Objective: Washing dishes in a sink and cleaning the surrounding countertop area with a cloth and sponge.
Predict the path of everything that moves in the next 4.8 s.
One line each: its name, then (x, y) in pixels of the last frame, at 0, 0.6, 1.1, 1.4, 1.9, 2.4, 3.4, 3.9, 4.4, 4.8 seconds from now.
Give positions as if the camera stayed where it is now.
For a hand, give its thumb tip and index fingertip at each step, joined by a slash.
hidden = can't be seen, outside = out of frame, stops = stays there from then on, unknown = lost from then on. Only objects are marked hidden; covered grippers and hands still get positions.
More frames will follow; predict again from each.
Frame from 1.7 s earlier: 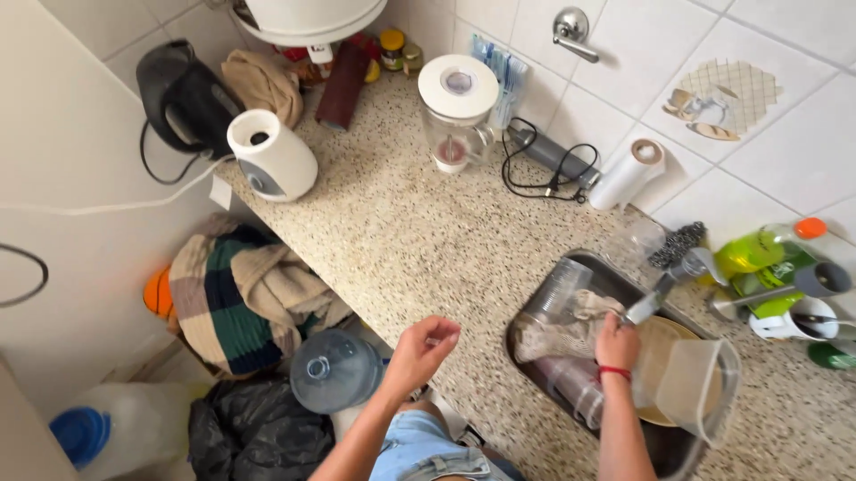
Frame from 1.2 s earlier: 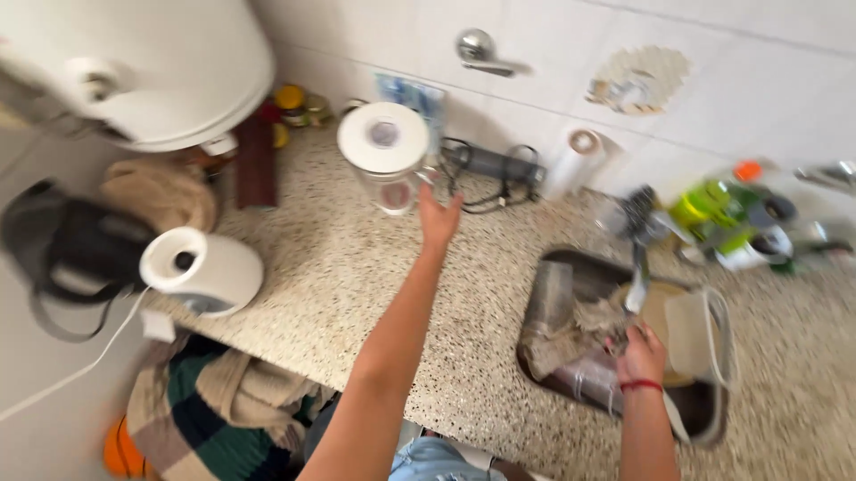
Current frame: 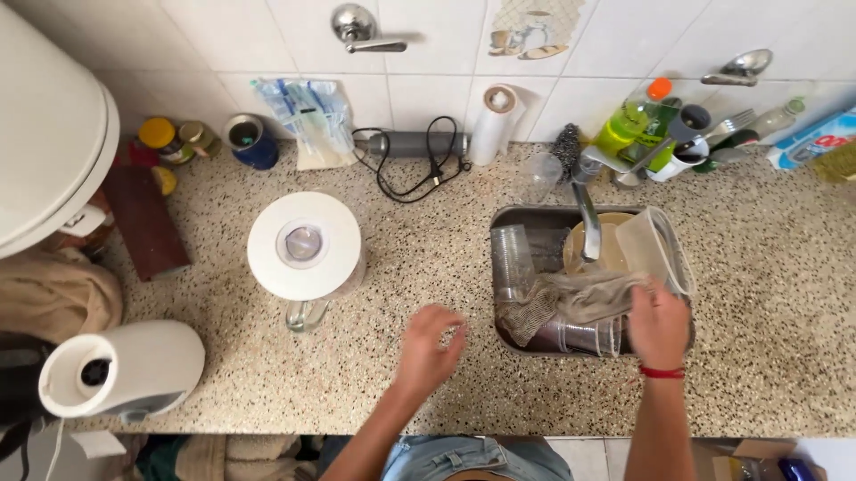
beige dish cloth: (568, 299) (635, 297) (559, 272) (563, 268) (565, 295) (581, 279) (581, 277) (588, 289) (603, 288) (596, 277)
left hand: (464, 327)/(468, 322) (577, 301)/(583, 299) (541, 255)/(553, 252) (547, 277)/(534, 259) (578, 266)/(574, 276) (596, 314)/(589, 282) (573, 296)/(562, 288) (598, 314)/(587, 306) (596, 303)/(590, 293) (569, 318)/(567, 297)
right hand: (638, 288)/(630, 286) (703, 280)/(674, 266) (558, 302)/(569, 262) (582, 279)/(585, 245) (574, 320)/(572, 285) (591, 252)/(570, 244) (585, 247)/(585, 248) (587, 294)/(582, 276) (598, 303)/(594, 293) (621, 265)/(628, 236)

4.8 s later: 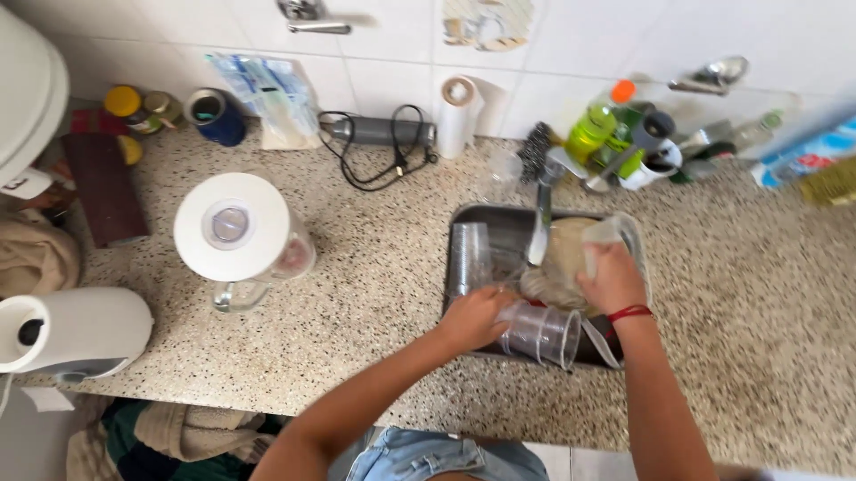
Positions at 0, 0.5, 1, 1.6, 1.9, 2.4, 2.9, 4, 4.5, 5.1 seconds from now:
blender jar with white lid: (245, 234) (245, 234) (245, 234) (245, 234) (245, 234) (245, 234) (245, 234) (445, 202) (461, 196) (461, 196)
white roll of plastic bags: (457, 115) (456, 115) (455, 117) outside (32, 264) (11, 259) (30, 268) stops
left hand: (508, 326)/(510, 305) (372, 375)/(371, 359) (234, 358)/(231, 346) (194, 440)/(188, 429) outside/(196, 471) (197, 476)/(195, 462) (231, 354)/(207, 330) (418, 246)/(427, 255) (384, 164)/(336, 147) (429, 181)/(403, 135)
right hand: (574, 276)/(585, 247) (446, 107)/(496, 83) (444, 111)/(478, 77) outside (27, 283)/outside (9, 299)/(1, 255) (262, 213)/(263, 166) (464, 365)/(475, 331) (485, 383)/(495, 355) (481, 380)/(494, 353)

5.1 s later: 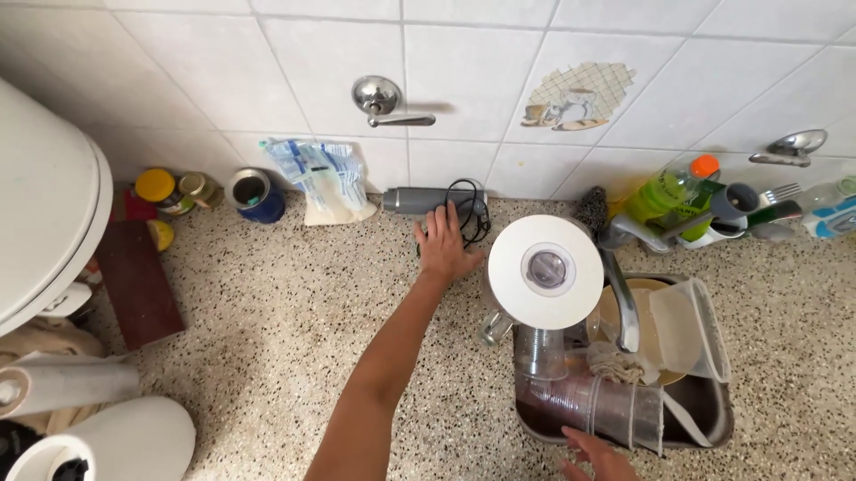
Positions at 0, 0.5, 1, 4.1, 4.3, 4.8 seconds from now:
gray hand blender with black cord: (435, 202) (431, 205) (401, 252) hidden outside hidden
left hand: (480, 246)/(450, 200) (442, 229)/(447, 189) (419, 268)/(397, 241) outside outside outside
right hand: (559, 461)/(564, 426) (564, 473)/(572, 438) outside/(575, 450) outside outside outside

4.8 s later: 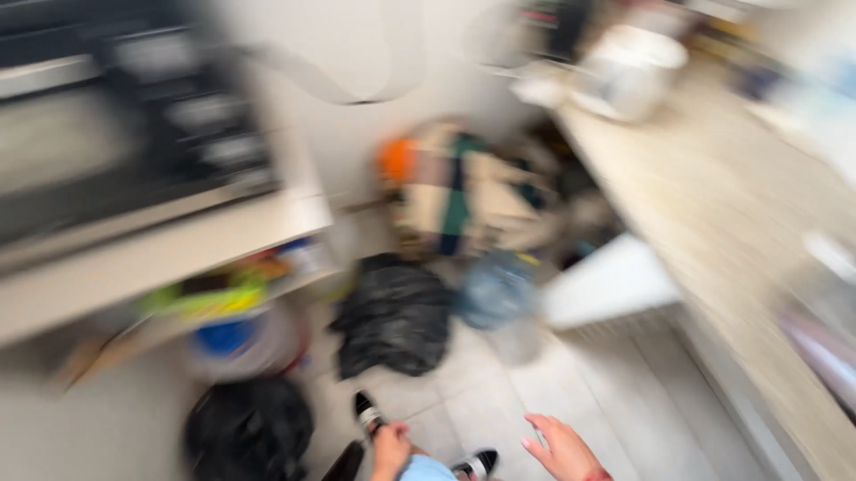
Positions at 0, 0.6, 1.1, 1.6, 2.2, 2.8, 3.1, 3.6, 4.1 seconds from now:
clear plastic cup: (852, 298) (852, 298) (852, 298) outside outside (847, 268) (814, 261) (805, 261) outside
stack of pink-stained plastic cups: (837, 359) (837, 359) (837, 359) (837, 359) (837, 359) (841, 357) (852, 361) (831, 350) outside
left hand: (404, 432)/(410, 422) (590, 362)/(596, 359) (796, 317)/(809, 321) (839, 300)/(846, 288) outside (843, 298)/(840, 240) (816, 288)/(796, 232) (811, 285)/(783, 233) outside/(851, 230)
right hand: (524, 442)/(526, 418) outside outside outside outside (836, 360)/(847, 371) outside (802, 328)/(820, 346) outside

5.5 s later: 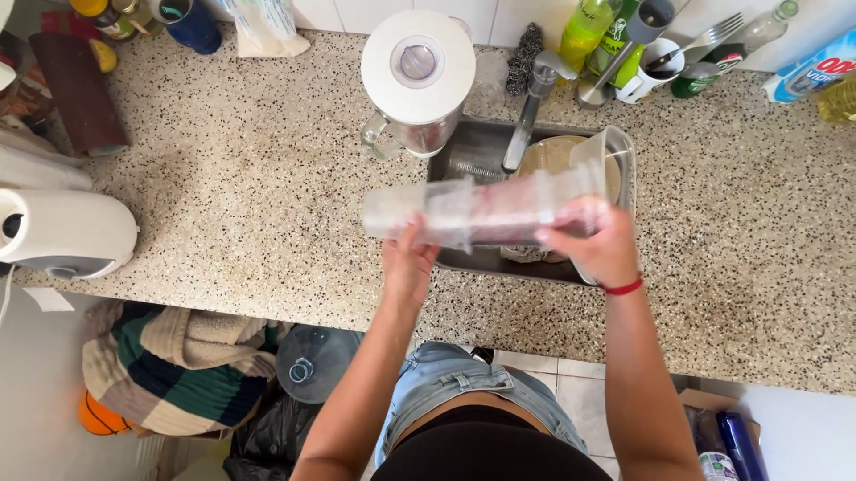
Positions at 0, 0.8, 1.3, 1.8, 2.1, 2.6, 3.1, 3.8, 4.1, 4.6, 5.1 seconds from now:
clear plastic cup: (415, 214) (450, 230) (373, 264) (369, 267) (396, 257) (418, 261) (372, 274) (398, 257) (411, 250) (370, 264) (366, 253)
stack of pink-stained plastic cups: (519, 207) (490, 197) (376, 224) (372, 226) (407, 218) (438, 237) (378, 241) (417, 228) (439, 231) (383, 233) (378, 219)
clear plastic cup: hidden hidden (470, 218) (482, 234) (500, 231) (469, 212) (380, 236) (422, 222) (448, 227) (385, 230) (379, 216)
clear plastic cup: (475, 160) (475, 160) (475, 160) (475, 160) (475, 160) (475, 160) (475, 160) (475, 160) (475, 160) (478, 162) (503, 225)
small white crumpled scrap: hidden hidden hidden hidden hidden hidden hidden hidden (461, 216) (378, 250) (381, 240)
left hand: (417, 208)/(411, 208) (480, 269)/(431, 181) (408, 283)/(344, 228) (395, 289)/(333, 231) (417, 284)/(366, 218) (433, 291)/(396, 228) (399, 297)/(334, 242) (412, 286)/(371, 224) (420, 282)/(396, 219) (392, 289)/(345, 231) (396, 276)/(343, 217)
right hand: (541, 234)/(559, 218) (445, 252)/(450, 230) (490, 222)/(485, 199) (511, 225)/(504, 231) (522, 239)/(520, 239) (499, 236)/(486, 221) (443, 230)/(440, 206) (471, 253)/(474, 245) (469, 219)/(467, 200) (492, 179)/(507, 174) (538, 238)/(527, 236)

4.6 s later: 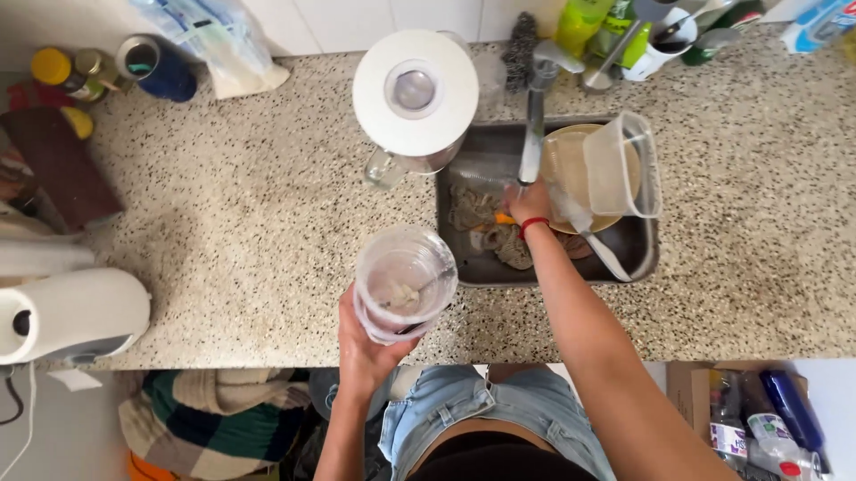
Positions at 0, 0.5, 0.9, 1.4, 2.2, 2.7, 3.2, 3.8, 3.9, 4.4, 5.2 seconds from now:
clear plastic cup: (397, 311) (392, 304) (431, 251) hidden hidden hidden hidden hidden hidden hidden hidden
stack of pink-stained plastic cups: (405, 278) (399, 268) (391, 231) (467, 266) (439, 299) (426, 283) (409, 260) (442, 274) (428, 272) (434, 309) (684, 334)
clear plastic cup: (407, 273) (399, 263) (377, 230) (468, 262) (440, 298) (426, 280) (393, 259) (430, 269) (417, 268) (434, 307) hidden
clear plastic cup: (484, 170) (521, 233) (514, 235) (475, 302) hidden hidden hidden hidden hidden hidden hidden
clear plastic cup: (567, 203) (567, 203) (567, 203) (567, 203) (555, 202) (563, 255) (525, 294) (511, 297) (496, 290) hidden hidden
clear plastic cup: (490, 77) (490, 77) (490, 77) (490, 77) (490, 77) (490, 77) (490, 77) (490, 77) (490, 77) (482, 68) (719, 342)
small white crumpled scrap: (403, 295) (406, 288) (434, 286) (470, 282) (446, 297) (439, 288) hidden hidden hidden (452, 307) (670, 322)
left hand: (424, 333)/(365, 282) (428, 324)/(362, 270) (446, 289)/(428, 236) (496, 313)/(433, 250) (471, 350)/(397, 270) (470, 333)/(413, 259) (498, 331)/(458, 258) (417, 288)/(467, 280) (455, 332)/(460, 289) (403, 299)/(468, 295) (656, 389)/(653, 281)
right hand: (502, 186)/(516, 177) (559, 239)/(548, 239) (508, 264)/(512, 263) (482, 314)/(492, 308) (538, 213)/(578, 195) (599, 267)/(575, 277) (525, 349)/(545, 295) (505, 328)/(516, 267) (536, 288)/(510, 245) (478, 89)/(464, 55) (748, 397)/(808, 289)

